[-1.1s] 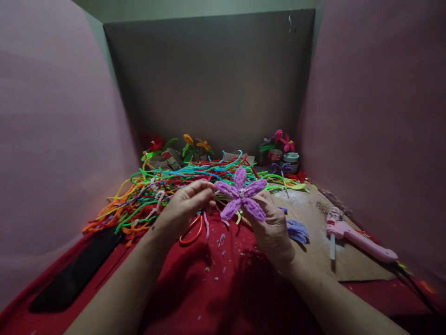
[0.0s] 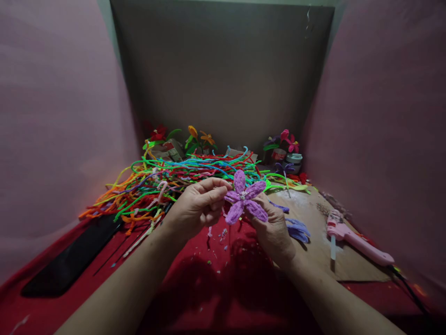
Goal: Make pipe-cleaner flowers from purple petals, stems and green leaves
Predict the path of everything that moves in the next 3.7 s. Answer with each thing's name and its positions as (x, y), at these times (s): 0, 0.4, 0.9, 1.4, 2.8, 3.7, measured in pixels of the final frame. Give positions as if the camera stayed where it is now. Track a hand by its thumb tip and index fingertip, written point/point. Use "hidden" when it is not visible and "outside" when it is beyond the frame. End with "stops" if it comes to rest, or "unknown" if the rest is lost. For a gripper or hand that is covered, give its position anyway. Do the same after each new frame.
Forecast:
purple pipe-cleaner flower on a stem: (242, 198) (241, 200) (239, 201) (238, 203) (259, 184) (248, 187)
left hand: (228, 190)/(228, 190) (231, 194)/(228, 197) (224, 184)/(227, 191) (221, 179)/(223, 186) (248, 206)/(246, 199) (247, 201)/(244, 208)
right hand: (244, 207)/(240, 209) (242, 209)/(238, 210) (241, 212)/(236, 215) (242, 213)/(236, 218) (257, 194)/(259, 205) (247, 198)/(242, 197)

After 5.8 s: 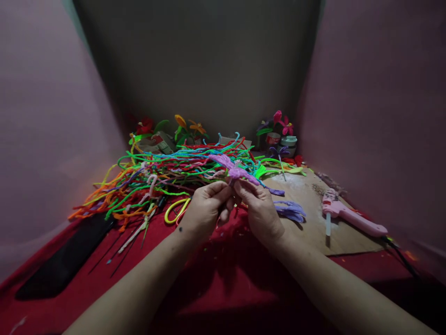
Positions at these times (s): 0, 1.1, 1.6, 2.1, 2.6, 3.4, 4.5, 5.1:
purple pipe-cleaner flower on a stem: (234, 172) (238, 174) (240, 177) (233, 185) (228, 193) (228, 205) (244, 174) (241, 173)
left hand: (235, 188)/(231, 202) (233, 191)/(229, 203) (214, 181)/(210, 154) (217, 189)/(225, 185) (220, 191)/(221, 162) (226, 202)/(229, 171) (242, 197)/(238, 192) (234, 190)/(235, 196)
right hand: (234, 185)/(227, 184) (233, 189)/(226, 183) (232, 192)/(230, 198) (231, 198)/(226, 202) (226, 211)/(234, 227) (228, 224)/(237, 237) (239, 185)/(237, 192) (233, 188)/(226, 187)

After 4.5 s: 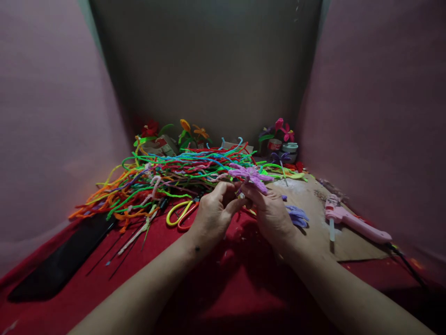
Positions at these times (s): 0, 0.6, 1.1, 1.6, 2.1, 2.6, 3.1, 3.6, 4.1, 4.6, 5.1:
purple pipe-cleaner flower on a stem: (249, 176) (246, 175) (248, 178) (239, 172) (244, 178) (240, 175) (245, 177) (240, 175) (247, 177) (245, 176) (248, 174)
left hand: (247, 199)/(243, 194) (239, 192)/(240, 198) (239, 193)/(240, 202) (236, 190)/(231, 201) (238, 195)/(239, 200) (237, 193)/(237, 200) (239, 197)/(241, 195) (238, 192)/(237, 202) (241, 196)/(239, 201) (240, 194)/(239, 203) (244, 199)/(244, 202)
right hand: (244, 186)/(242, 193) (239, 188)/(231, 188) (241, 189)/(236, 185) (233, 188)/(224, 181) (238, 187)/(230, 184) (238, 189)/(231, 189) (239, 189)/(235, 186) (238, 191)/(233, 188) (240, 191)/(235, 188) (239, 191)/(232, 188) (241, 189)/(236, 188)

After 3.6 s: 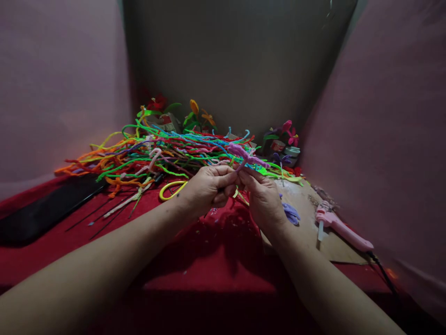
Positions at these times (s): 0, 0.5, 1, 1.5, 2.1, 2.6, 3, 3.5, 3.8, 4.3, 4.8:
left hand: (241, 174)/(238, 183) (242, 179)/(239, 185) (242, 177)/(239, 186) (244, 182)/(244, 186) (240, 179)/(239, 180) stops

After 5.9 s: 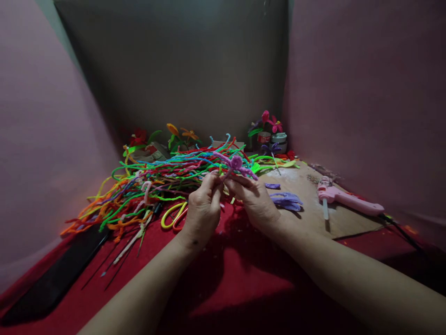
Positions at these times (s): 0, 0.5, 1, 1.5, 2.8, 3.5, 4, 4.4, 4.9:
left hand: (225, 187)/(226, 189) (229, 184)/(224, 189) (227, 190)/(225, 192) (225, 186)/(226, 190) (224, 188)/(227, 185) (227, 185)/(224, 191) (227, 189)/(226, 195) (232, 193)/(228, 188) (230, 186)/(228, 192)

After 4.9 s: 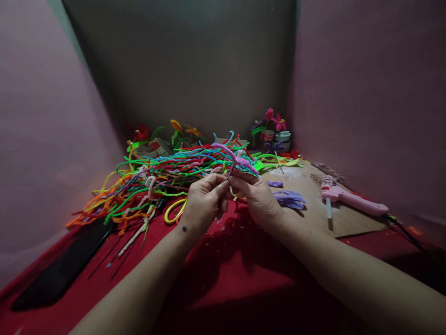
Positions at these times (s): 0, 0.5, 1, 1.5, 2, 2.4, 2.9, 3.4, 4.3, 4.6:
purple pipe-cleaner flower on a stem: (237, 161) (241, 158) (238, 159) (237, 163) (225, 169) (226, 171) (226, 169) (219, 172) (227, 170) (237, 163)
left hand: (234, 182)/(232, 188) (237, 185)/(232, 188) (229, 182)/(231, 186) (231, 182)/(230, 195) (231, 181)/(228, 181) (230, 176)/(230, 187) (227, 179)/(227, 182) (227, 176)/(221, 189) (230, 175)/(231, 185) (229, 194)/(219, 193)
right hand: (232, 178)/(227, 177) (233, 175)/(232, 173) (232, 178)/(230, 183) (229, 181)/(226, 182) (223, 188)/(221, 189) (218, 191)/(218, 197) (219, 189)/(217, 193) (221, 193)/(216, 195) (219, 192)/(216, 193) (225, 181)/(218, 185)

